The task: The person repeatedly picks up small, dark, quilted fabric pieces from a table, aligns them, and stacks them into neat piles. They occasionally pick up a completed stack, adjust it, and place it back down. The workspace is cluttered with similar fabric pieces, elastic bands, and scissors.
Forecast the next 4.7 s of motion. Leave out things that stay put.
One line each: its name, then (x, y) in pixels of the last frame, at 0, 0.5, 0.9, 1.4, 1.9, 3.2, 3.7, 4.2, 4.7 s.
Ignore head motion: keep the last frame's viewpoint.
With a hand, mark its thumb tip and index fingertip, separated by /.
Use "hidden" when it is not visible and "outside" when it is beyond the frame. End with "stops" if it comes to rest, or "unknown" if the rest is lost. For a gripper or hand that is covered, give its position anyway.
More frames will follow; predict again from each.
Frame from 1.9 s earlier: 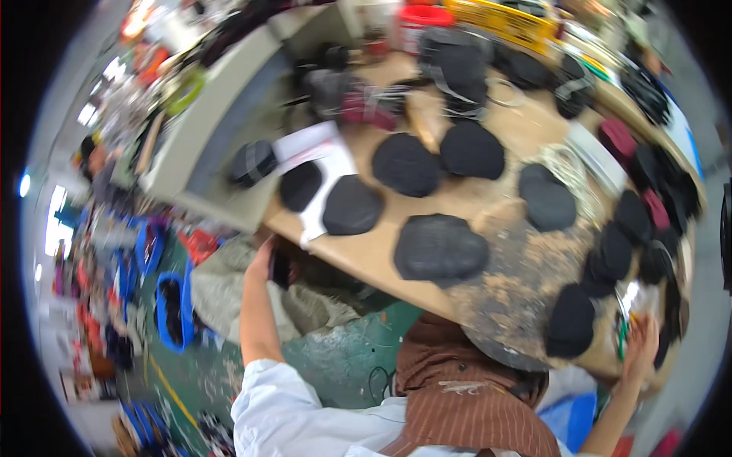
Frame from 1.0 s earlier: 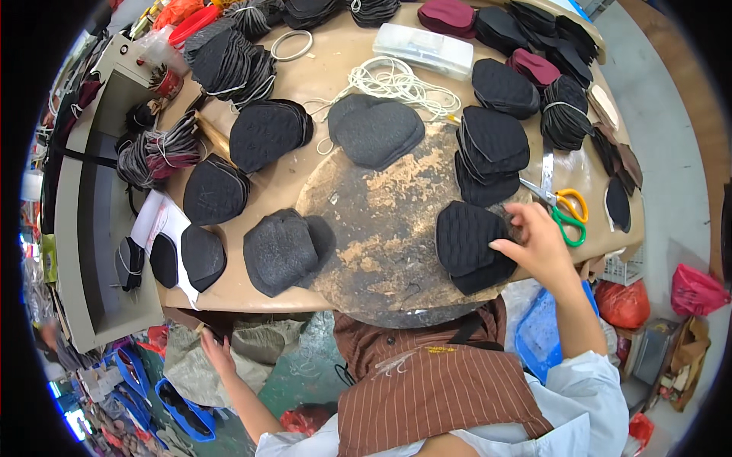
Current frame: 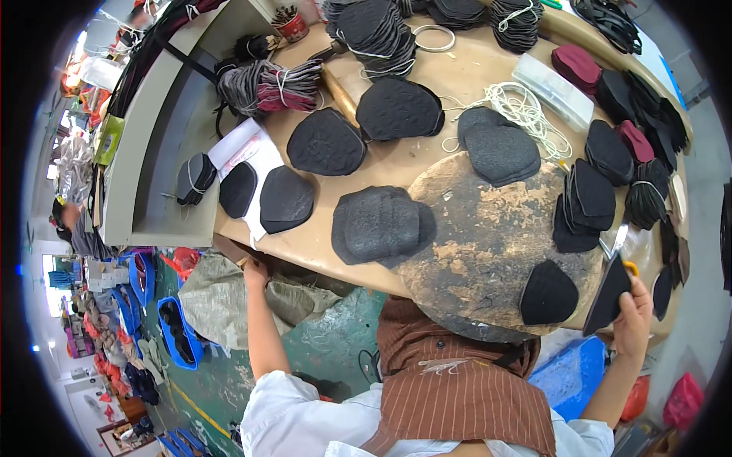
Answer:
black quilted fabric piece: (609, 295) (563, 295) (586, 281) (586, 281) (586, 281) (586, 281) (586, 281) (586, 281) hidden
black quilted fabric piece: (592, 191) (592, 191) (592, 191) (595, 194) (530, 279) (494, 275) (493, 274) (493, 275) (553, 270)
gray foam pad: (379, 223) (379, 223) (395, 219) (486, 271) (483, 271) hidden hidden hidden hidden
left hand: (261, 260)/(257, 255) (375, 258)/(381, 238) (363, 235)/(374, 212) (477, 351)/(487, 305) (475, 349)/(479, 311) (449, 339)/(443, 308) (457, 343)/(452, 314) (486, 350)/(477, 291) (437, 290)/(433, 250)
right hand: (623, 290)/(622, 276) (576, 306)/(589, 292) (611, 236)/(620, 217) (602, 202)/(613, 186) (550, 272)/(545, 259) (511, 281)/(513, 274) (510, 281)/(514, 276) (511, 278)/(515, 275) (579, 290)/(597, 286)

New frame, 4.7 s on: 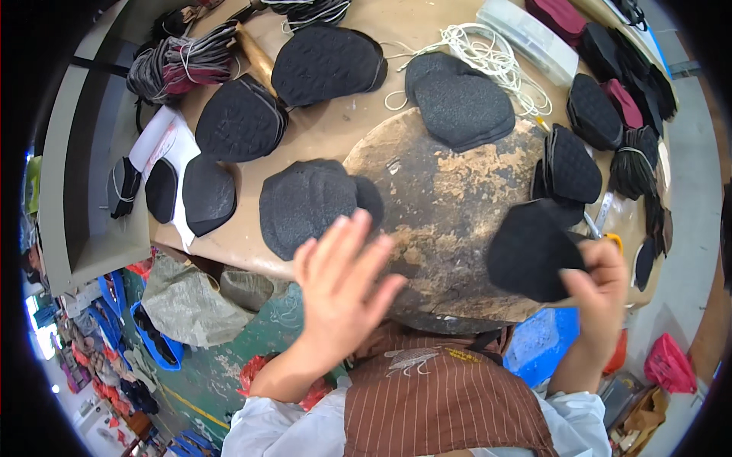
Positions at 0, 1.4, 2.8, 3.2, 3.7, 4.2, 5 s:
black quilted fabric piece: (534, 254) (572, 243) (572, 243) (572, 243) hidden hidden hidden
black quilted fabric piece: (574, 165) (472, 263) (451, 252) (509, 282) (578, 267) stops
black quilted fabric piece: hidden (572, 165) (572, 165) (572, 165) (573, 163) (575, 164) (448, 252)
gray foam pad: (311, 202) (428, 240) hidden hidden hidden hidden hidden
gray foam pad: hidden (314, 203) (314, 203) (440, 251) (445, 248) (450, 249) hidden
left hand: (393, 282)/(382, 239) (438, 329)/(429, 289) (467, 317)/(462, 263) (414, 303)/(401, 254) (434, 326)/(438, 283) (425, 323)/(429, 289) (413, 323)/(415, 298)
right hand: (564, 276)/(585, 272) (497, 255)/(497, 237) (486, 251)/(497, 249) (551, 278)/(572, 257) (575, 175)/(591, 147) (587, 170)/(599, 140) (470, 249)/(473, 241)

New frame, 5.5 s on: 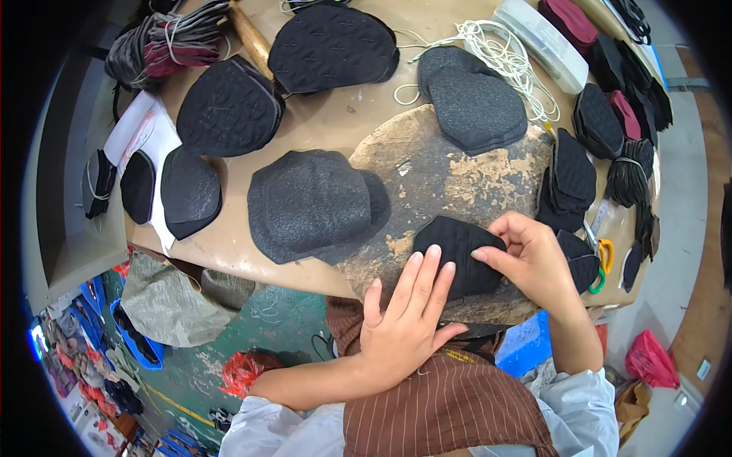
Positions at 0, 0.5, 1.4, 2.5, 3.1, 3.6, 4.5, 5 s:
black quilted fabric piece: (457, 256) (585, 265) (576, 258) (576, 258) (576, 258) (576, 258) hidden hidden
black quilted fabric piece: (574, 168) (574, 168) (565, 164) (462, 276) (453, 262) (454, 261) (575, 262) (575, 262)
black quilted fabric piece: hidden hidden hidden (570, 177) (570, 177) (570, 177) (572, 176) (587, 194)
gray foam pad: (315, 201) (315, 201) (313, 200) (420, 252) hidden hidden hidden hidden
gray foam pad: hidden hidden hidden (312, 197) (312, 197) (312, 197) (451, 255) (453, 254)
left hand: (453, 324)/(451, 269) (360, 249)/(343, 211) (354, 197)/(352, 184) (426, 329)/(426, 298) (420, 337)/(417, 306) (461, 333)/(456, 281) (426, 332)/(431, 295) (426, 334)/(430, 300)
right hand: (480, 251)/(491, 243) (603, 266)/(617, 244) (572, 176)/(586, 152) (496, 270)/(496, 235) (479, 262)/(482, 227) (483, 261)/(491, 241) (570, 187)/(580, 162) (591, 194)/(604, 175)

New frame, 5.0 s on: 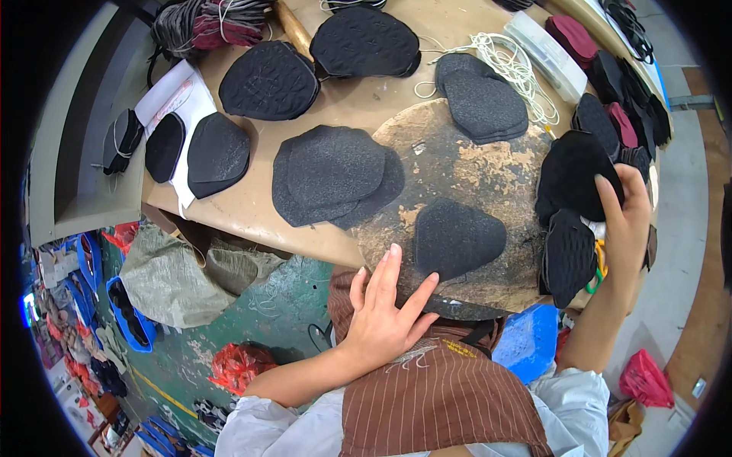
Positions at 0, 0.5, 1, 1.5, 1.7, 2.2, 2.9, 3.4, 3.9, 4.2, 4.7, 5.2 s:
black quilted fabric piece: (579, 174) (457, 239) (458, 235) (519, 241) (577, 250) (577, 241) (577, 241) (577, 241) hidden hidden hidden hidden
black quilted fabric piece: hidden (567, 173) (567, 173) (567, 173) (567, 173) (570, 173) (459, 223) (455, 222) (465, 211) (578, 253) stops
black quilted fabric piece: hidden hidden hidden hidden hidden hidden (562, 167) (562, 167) (562, 167) (562, 167) (560, 170) (544, 211)
gray foam pad: (333, 169) (333, 169) (333, 169) (459, 221) (461, 222) (455, 222) hidden hidden hidden hidden hidden hidden
gray foam pad: hidden hidden hidden (335, 167) (335, 167) (335, 167) (335, 167) (335, 167) (335, 167) (331, 164) (331, 154) (450, 221)
left hand: (428, 318)/(435, 280) (424, 318)/(428, 286) (448, 321)/(448, 272) (439, 304)/(433, 252) (440, 313)/(445, 269) (421, 315)/(428, 269) (431, 312)/(430, 268) (438, 317)/(438, 271) (442, 270)/(445, 230) (372, 204)/(363, 176) (366, 178)/(363, 172) (461, 299)/(463, 263)
right hand: (586, 185)/(598, 169) (474, 235)/(481, 220) (472, 233)/(479, 219) (546, 252)/(564, 233) (593, 250)/(602, 227) (571, 181)/(583, 157) (477, 213)/(481, 199) (473, 213)/(478, 197) (497, 208)/(511, 192) (599, 245)/(608, 227) (570, 186)/(577, 169) (569, 206)/(565, 188)

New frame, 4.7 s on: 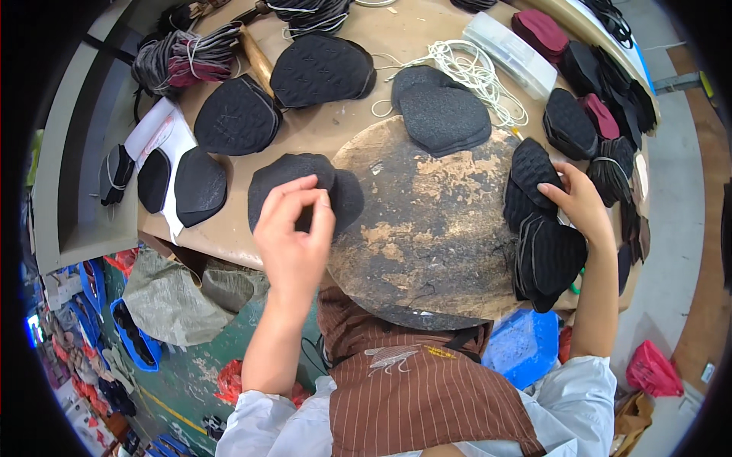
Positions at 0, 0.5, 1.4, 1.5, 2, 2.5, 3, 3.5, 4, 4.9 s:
black quilted fabric piece: (534, 171) (505, 220) (415, 239) (413, 237) (415, 234) (532, 265) stops
black quilted fabric piece: hidden hidden (530, 192) (530, 192) (530, 192) (530, 192) (528, 193) (528, 197) (600, 160) (416, 241)
gray foam pad: (295, 183) (413, 236) hidden hidden hidden hidden hidden hidden hidden hidden
gray foam pad: hidden (301, 194) (301, 194) (301, 194) (301, 194) (415, 237) (411, 237) (413, 237) (415, 239) hidden
left hand: (329, 202)/(325, 197) (433, 310)/(429, 276) (396, 317)/(385, 281) (411, 317)/(405, 278) (425, 298)/(430, 248) (415, 316)/(409, 267) (419, 316)/(408, 267) (418, 314)/(410, 268) (404, 323)/(397, 281) (397, 322)/(388, 288)
right hand: (547, 187)/(554, 168) (536, 211)/(531, 193) (438, 238)/(443, 226) (437, 238)/(442, 226) (455, 241)/(469, 228) (569, 225)/(578, 205) (542, 208)/(556, 189) (538, 209)/(553, 183) (610, 162)/(615, 150) (433, 239)/(441, 231)

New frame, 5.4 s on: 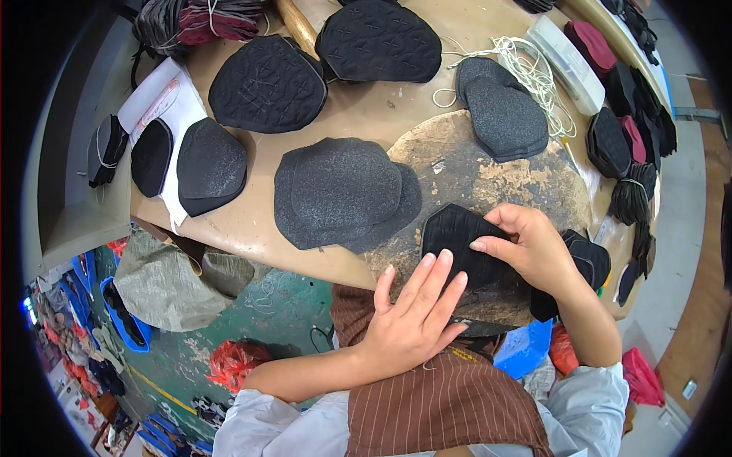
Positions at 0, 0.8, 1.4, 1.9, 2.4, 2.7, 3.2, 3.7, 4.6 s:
black quilted fabric piece: (464, 246) (638, 280) (628, 287) (575, 274) hidden hidden hidden hidden hidden
plain black fabric piece: hidden (566, 238) (492, 179) (549, 270) hidden hidden hidden hidden hidden
stack of black quilted fabric pieces: hidden (559, 286) (559, 286) (559, 286) (580, 281) (564, 287) (571, 290) (544, 272) (521, 281)
left hand: (457, 327)/(456, 275) (452, 300)/(456, 243) (468, 195)/(467, 157) (515, 315)/(515, 256) (541, 300)/(539, 224) (532, 313)/(538, 250) (529, 310)/(572, 229) (498, 301)/(521, 210) (495, 294)/(507, 222)
right hand: (477, 245)/(487, 236) (642, 267)/(655, 240) (640, 280)/(648, 261) (605, 261)/(598, 244) (582, 282)/(587, 245) (566, 294)/(579, 258) (546, 313)/(617, 252) (590, 268)/(576, 216) (506, 308)/(553, 248)

